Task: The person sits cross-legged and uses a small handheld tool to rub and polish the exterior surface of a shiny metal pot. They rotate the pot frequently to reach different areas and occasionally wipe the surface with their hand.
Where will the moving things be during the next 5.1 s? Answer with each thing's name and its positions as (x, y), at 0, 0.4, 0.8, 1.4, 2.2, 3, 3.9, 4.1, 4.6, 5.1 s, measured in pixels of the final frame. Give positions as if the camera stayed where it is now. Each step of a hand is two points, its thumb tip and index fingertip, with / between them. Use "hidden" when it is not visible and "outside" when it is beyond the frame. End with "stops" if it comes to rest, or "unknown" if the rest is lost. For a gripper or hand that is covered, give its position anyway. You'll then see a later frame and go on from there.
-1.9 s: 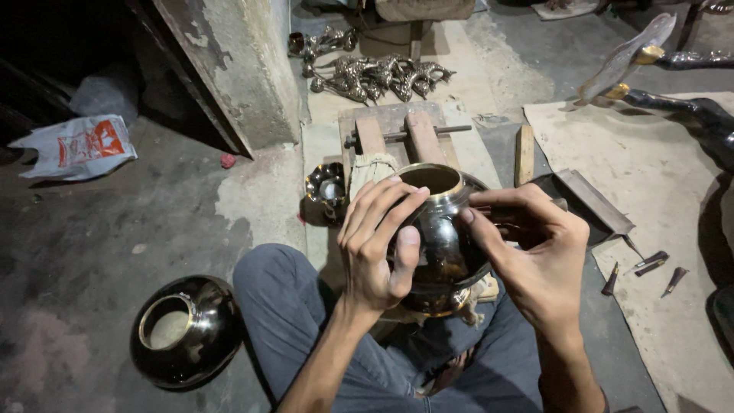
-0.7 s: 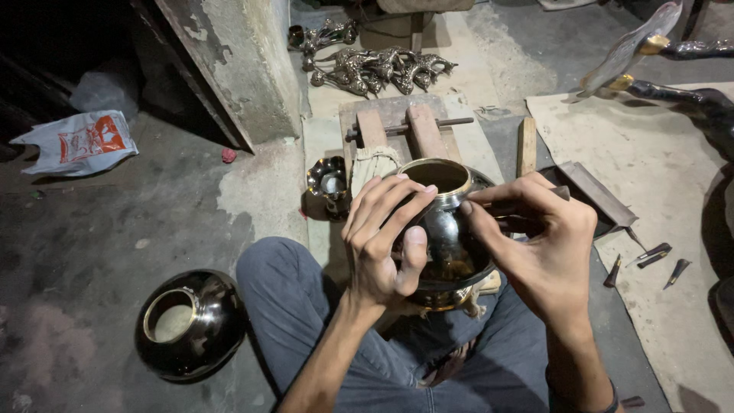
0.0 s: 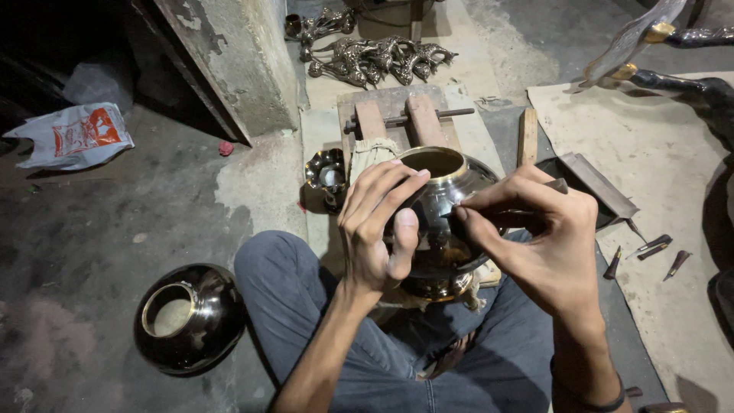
shiny black metal pot with pedestal base: (438, 220) (438, 218) (438, 215) (442, 207) (441, 198) (439, 190) (435, 179) (433, 178) (434, 171) (436, 167)
thin metal hand tool: (510, 200) (510, 194) (511, 193) (515, 198) (510, 181) (509, 170) (501, 154) (499, 149) stops
left hand: (408, 211)/(420, 174) (408, 206)/(420, 169) (408, 202)/(420, 166) (413, 189)/(423, 155) (413, 173)/(421, 142) (409, 155)/(418, 131) (402, 137)/(414, 122) (400, 135)/(412, 118) (399, 125)/(412, 112) (399, 119)/(412, 108)
right hand: (467, 209)/(472, 195) (466, 199)/(471, 185) (466, 202)/(472, 187) (470, 206)/(476, 188) (467, 183)/(474, 170) (464, 177)/(471, 159) (461, 162)/(464, 147) (460, 157)/(464, 141) (459, 155)/(462, 138) (457, 159)/(461, 144)

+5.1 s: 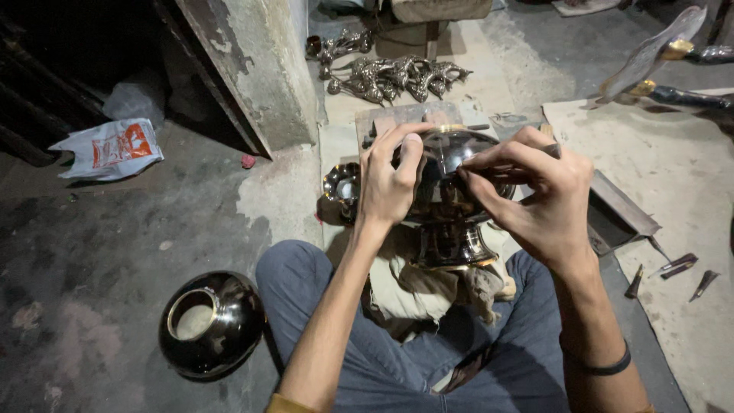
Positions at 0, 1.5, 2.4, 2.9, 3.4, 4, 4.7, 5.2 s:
shiny black metal pot with pedestal base: (451, 181) (447, 165) (449, 158) (451, 153) (450, 150) stops
thin metal hand tool: (508, 164) (509, 156) (508, 151) (505, 148) stops
left hand: (415, 135)/(428, 124) (411, 118)/(424, 112) (408, 114)/(424, 107) (405, 108)/(422, 104) (405, 102)/(419, 105) (403, 96)/(419, 100) (399, 96)/(412, 104) (395, 95)/(413, 105)
right hand: (472, 174)/(476, 160) (471, 163)/(473, 147) (470, 157)/(474, 142) (470, 155)/(474, 140) (468, 148)/(473, 136) (469, 158)/(470, 142) (470, 152)/(467, 135) (463, 151)/(467, 138)

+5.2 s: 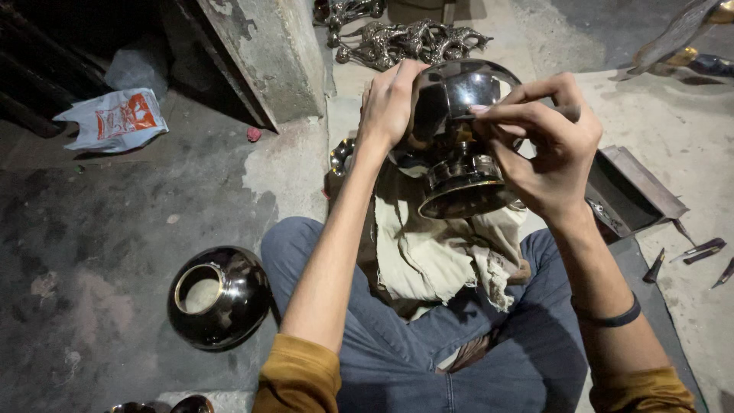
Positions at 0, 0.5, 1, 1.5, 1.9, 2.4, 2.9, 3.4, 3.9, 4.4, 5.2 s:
shiny black metal pot with pedestal base: (464, 119) (465, 118) (460, 119) (458, 119) (457, 119) (456, 120) (455, 118) (453, 119) (454, 128) (452, 161) (461, 222)
thin metal hand tool: (524, 116) (523, 109) (518, 112) (515, 114) (513, 113) (511, 116) (510, 120) (506, 123) (574, 166) (558, 231) (559, 281)
left hand: (408, 62)/(427, 74) (409, 61)/(429, 70) (409, 60)/(427, 73) (405, 62)/(422, 72) (405, 60)/(422, 70) (402, 60)/(422, 69) (402, 60)/(418, 73) (402, 61)/(414, 74) (401, 70)/(418, 86) (388, 117)/(420, 105) (417, 177)/(433, 172)
right hand: (480, 125)/(485, 109) (487, 115)/(492, 102) (479, 119)/(486, 108) (478, 117)/(484, 102) (475, 119)/(481, 103) (474, 124)/(478, 107) (471, 130)/(475, 115) (471, 135)/(471, 118) (526, 150)/(526, 149) (540, 199)/(539, 180) (518, 267)/(541, 216)

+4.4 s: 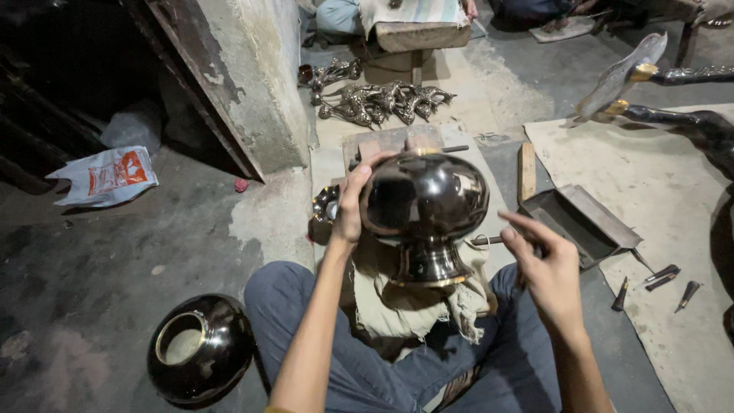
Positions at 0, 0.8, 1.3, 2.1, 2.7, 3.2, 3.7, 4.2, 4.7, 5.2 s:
shiny black metal pot with pedestal base: (424, 204) (435, 260) (434, 271) stops
thin metal hand tool: (525, 264) (528, 311) (500, 285) (511, 275) (506, 276) (502, 279) (505, 281) (508, 284) stops
left hand: (364, 167)/(392, 156) (391, 220)/(407, 215) (393, 227)/(405, 240) (398, 270)/(411, 245) stops
right hand: (505, 235)/(503, 218) (491, 300)/(507, 251) (491, 287)/(530, 221) (467, 278)/(479, 266) (462, 281)/(473, 267) (459, 284)/(468, 269) (462, 287)/(473, 271) (461, 286)/(473, 274) (462, 287)/(474, 275) (463, 292)/(476, 282)

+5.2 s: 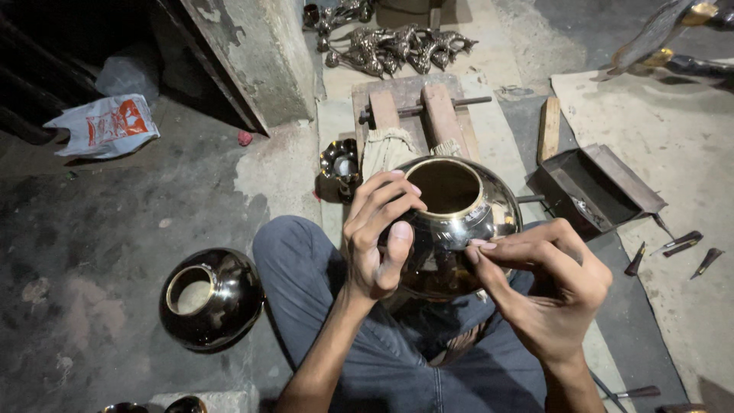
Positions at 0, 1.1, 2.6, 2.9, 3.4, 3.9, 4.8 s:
shiny black metal pot with pedestal base: (450, 229) (447, 195) (447, 173) (446, 171) (446, 168) (445, 165) (445, 161)
thin metal hand tool: (522, 250) (531, 173) (519, 125) stops
left hand: (407, 229)/(418, 201) (412, 156)/(422, 144) (404, 118)/(414, 111) (406, 123)/(416, 118) (404, 115)/(413, 107) (402, 120)/(415, 114) (401, 111)/(412, 107)
right hand: (475, 252)/(490, 242) (485, 170)/(496, 165) (473, 126)/(484, 121) stops

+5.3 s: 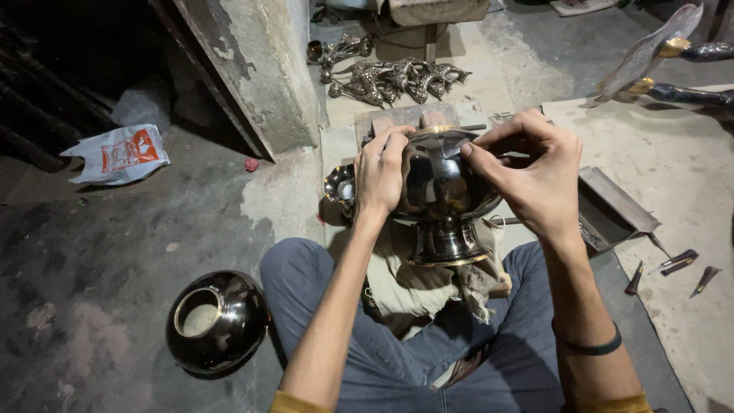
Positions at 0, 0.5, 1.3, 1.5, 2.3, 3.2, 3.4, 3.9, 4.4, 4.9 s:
shiny black metal pot with pedestal base: (444, 181) (442, 178) (439, 171) (441, 169) (439, 164) (436, 153) (436, 153) (438, 149) stops
thin metal hand tool: (509, 146) (509, 140) (509, 141) (507, 140) (505, 126) (503, 127) (502, 127) (499, 135) (495, 136) (493, 142)
left hand: (399, 134)/(409, 128) (397, 128)/(408, 123) (394, 122)/(406, 123) (395, 118)/(408, 117) (427, 126)/(434, 110) (423, 111)/(431, 100) (420, 112)/(428, 102) (419, 105)/(427, 97) (415, 102)/(422, 95) (411, 98)/(420, 95)
right hand: (467, 148)/(480, 144) (468, 142)/(480, 137) (469, 142)/(481, 139) (467, 141)/(481, 138) (465, 130)/(474, 122) (463, 128)/(474, 127) (463, 128)/(474, 127) (461, 132)/(472, 129) (459, 134)/(468, 129) (457, 140)/(466, 133)

